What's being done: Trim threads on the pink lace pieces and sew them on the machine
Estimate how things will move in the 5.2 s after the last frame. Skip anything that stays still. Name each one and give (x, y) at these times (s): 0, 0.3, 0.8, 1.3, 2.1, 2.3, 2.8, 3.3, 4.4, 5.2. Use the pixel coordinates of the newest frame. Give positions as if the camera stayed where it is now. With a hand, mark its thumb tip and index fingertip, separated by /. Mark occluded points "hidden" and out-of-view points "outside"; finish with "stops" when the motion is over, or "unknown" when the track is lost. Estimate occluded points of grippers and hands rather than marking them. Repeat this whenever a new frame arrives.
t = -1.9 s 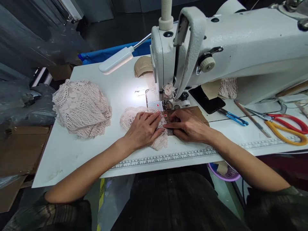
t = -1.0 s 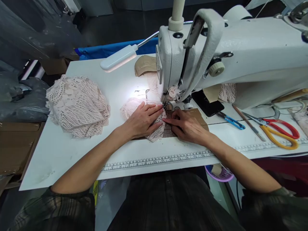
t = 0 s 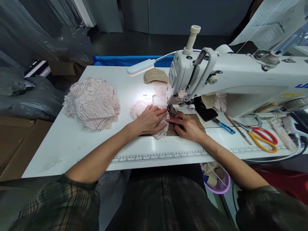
pink lace piece: (151, 117) (151, 117) (150, 118) (150, 118) (150, 117) (151, 117) (150, 115) (151, 114) (151, 109) (153, 110)
left hand: (166, 125)/(168, 114) (165, 125)/(168, 115) (168, 124)/(167, 114) (167, 126)/(167, 114) (168, 124)/(168, 114) (167, 124)/(168, 114) (167, 121)/(168, 111) (166, 118)/(166, 108) (162, 121)/(165, 119) (170, 125)/(167, 121)
right hand: (175, 126)/(166, 121) (175, 126)/(166, 122) (175, 126)/(166, 122) (176, 126)/(166, 122) (175, 126)/(167, 121) (175, 126)/(167, 121) (175, 123)/(167, 118) (179, 118)/(173, 114) (176, 127)/(168, 123) (171, 125)/(169, 125)

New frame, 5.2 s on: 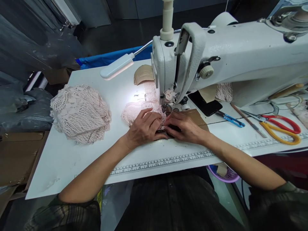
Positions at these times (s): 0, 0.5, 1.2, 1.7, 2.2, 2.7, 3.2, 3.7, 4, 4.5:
left hand: (165, 129)/(162, 125) (160, 127)/(162, 124) (163, 133)/(164, 130) (162, 132)/(163, 131) (163, 132)/(164, 130) (161, 127)/(165, 124) (164, 127)/(165, 123) (159, 118)/(160, 118) (162, 126)/(163, 125) (161, 124)/(163, 122)
right hand: (166, 129)/(165, 129) (173, 125)/(167, 123) (175, 135)/(165, 135) (176, 120)/(165, 117) (173, 124)/(164, 121) (172, 122)/(164, 115) (180, 115)/(173, 115) (174, 124)/(162, 121) (175, 126)/(165, 125) (175, 126)/(165, 125)

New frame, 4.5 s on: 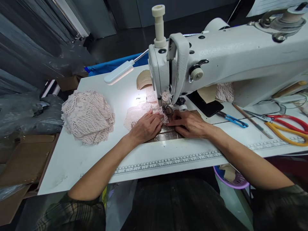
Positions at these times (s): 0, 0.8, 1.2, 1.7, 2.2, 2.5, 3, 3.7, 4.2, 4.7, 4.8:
blue thread snips: (234, 120) (234, 120) (234, 120) (234, 120) (223, 120) (177, 116) (169, 112) hidden hidden (228, 119) (237, 123)
left hand: (161, 125)/(163, 123) (163, 127)/(164, 128) (163, 126)/(164, 128) (161, 127)/(165, 131) (161, 121)/(156, 109) (160, 121)/(157, 109) (159, 120)/(157, 108) (159, 119)/(156, 107) (160, 129)/(160, 126) (162, 126)/(163, 125) (163, 126)/(163, 125)
right hand: (175, 127)/(166, 127) (178, 125)/(168, 125) (179, 120)/(169, 119) (202, 121)/(191, 118) (220, 124)/(217, 125) (175, 120)/(178, 126) (165, 118)/(168, 117) (159, 117)/(166, 120) (205, 114)/(203, 114) (219, 121)/(221, 114) (203, 122)/(199, 118)

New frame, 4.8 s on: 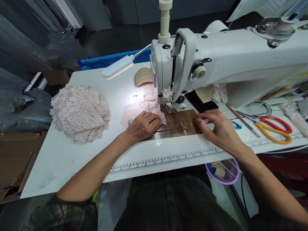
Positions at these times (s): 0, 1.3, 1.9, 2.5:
left hand: (160, 124)/(160, 123) (162, 130)/(162, 123) (161, 128)/(161, 118) (161, 126)/(161, 113)
right hand: (200, 121)/(196, 117) (170, 121)/(161, 117) (170, 121)/(162, 116) (172, 112)/(169, 114)

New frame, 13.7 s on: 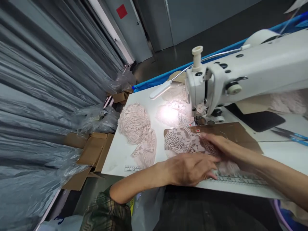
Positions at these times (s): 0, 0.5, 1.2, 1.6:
pink lace piece: (188, 144) (196, 164) (187, 144) (185, 141)
left hand: (212, 172)/(214, 167) (195, 142)/(186, 149) (191, 126)/(195, 124) (197, 161)/(200, 133)
right hand: (199, 137)/(200, 149) (211, 157)/(213, 160) (203, 135)/(203, 132) (207, 135)/(207, 132)

